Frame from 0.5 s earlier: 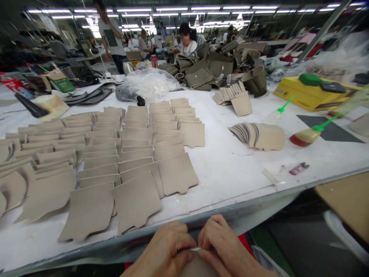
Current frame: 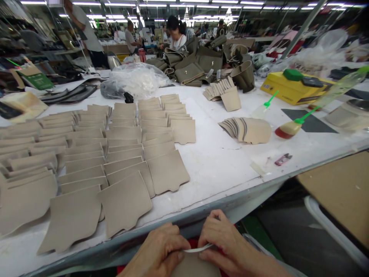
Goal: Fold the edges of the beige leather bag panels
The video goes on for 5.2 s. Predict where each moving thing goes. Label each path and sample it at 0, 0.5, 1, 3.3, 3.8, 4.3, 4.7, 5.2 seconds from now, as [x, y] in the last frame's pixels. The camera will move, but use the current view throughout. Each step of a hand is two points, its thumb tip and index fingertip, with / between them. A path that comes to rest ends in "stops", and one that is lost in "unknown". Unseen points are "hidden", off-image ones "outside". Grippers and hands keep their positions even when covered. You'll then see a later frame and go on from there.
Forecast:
beige leather panel: [196, 265] [202, 270] [196, 273] [263, 125] [257, 131] stops
beige leather panel: [168, 171] [168, 171] [168, 171] hidden [189, 213] [175, 243] [166, 252] [165, 253]
left hand: [184, 254]/[189, 265] [196, 262]/[192, 269] [189, 265]/[188, 274] unknown
right hand: [201, 251]/[203, 257] [202, 258]/[206, 263] [206, 258]/[215, 271] [246, 130]/[245, 129] [199, 212]/[195, 216] [194, 227]/[184, 221] [183, 228]/[180, 233] [182, 227]/[177, 230]

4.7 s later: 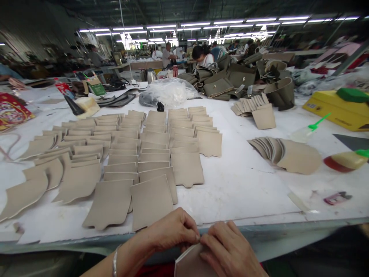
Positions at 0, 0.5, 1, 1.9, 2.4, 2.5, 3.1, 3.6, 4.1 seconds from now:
beige leather panel: [194, 263] [193, 263] [198, 265] [200, 268] [204, 272] [206, 274] outside outside outside
left hand: [198, 242]/[197, 247] [197, 239]/[196, 244] [192, 229]/[192, 234] [192, 250]/[194, 264] [199, 256]/[196, 273] [202, 259]/[199, 275] [204, 263]/outside [206, 265]/outside [215, 276]/outside
right hand: [207, 244]/[204, 249] [209, 242]/[202, 245] [206, 248]/[207, 253] [215, 252]/[217, 264] [215, 253]/[214, 267] [214, 254]/[213, 266] [215, 257]/[218, 273] [218, 273]/[224, 276] [225, 276]/outside

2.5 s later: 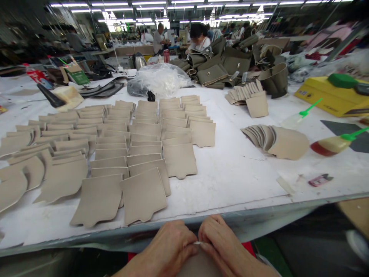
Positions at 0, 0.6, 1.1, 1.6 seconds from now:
beige leather panel: [198, 263] [203, 271] [209, 274] outside
left hand: [195, 246]/[192, 262] [197, 250]/[189, 266] [198, 252]/[194, 268] [207, 260]/[208, 267]
right hand: [206, 241]/[205, 253] [208, 244]/[210, 259] [211, 257]/[216, 261] [217, 259]/[227, 267]

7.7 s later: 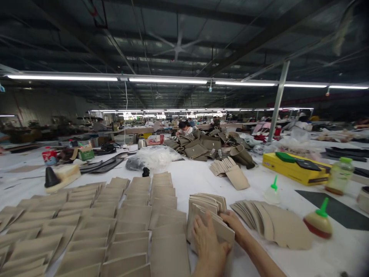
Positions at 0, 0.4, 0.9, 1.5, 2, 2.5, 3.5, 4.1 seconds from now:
row of overlapping beige panels: [206, 215] [210, 241] [206, 238] stops
beige leather panel: [213, 233] outside outside outside outside outside outside outside
left hand: [226, 248]/[205, 210] outside/[197, 239] outside outside outside outside outside outside
right hand: [212, 211]/[214, 217] [219, 236]/[216, 223] outside outside outside outside outside outside

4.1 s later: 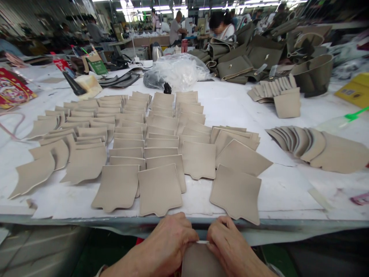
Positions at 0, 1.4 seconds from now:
beige leather panel: [201, 261] [221, 272]
left hand: [192, 241]/[191, 258] [213, 252]/[214, 262]
right hand: [213, 236]/[212, 254] [233, 254]/[234, 264]

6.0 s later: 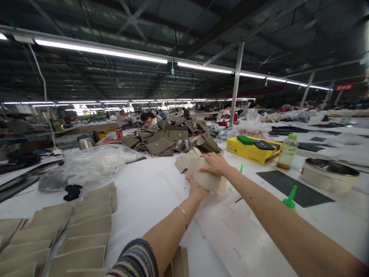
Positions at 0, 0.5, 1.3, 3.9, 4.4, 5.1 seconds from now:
stack of folded beige panels: [206, 175] [202, 184] stops
right hand: [201, 167]/[202, 159] [201, 193]/[199, 184] [233, 212]/[234, 207] unknown

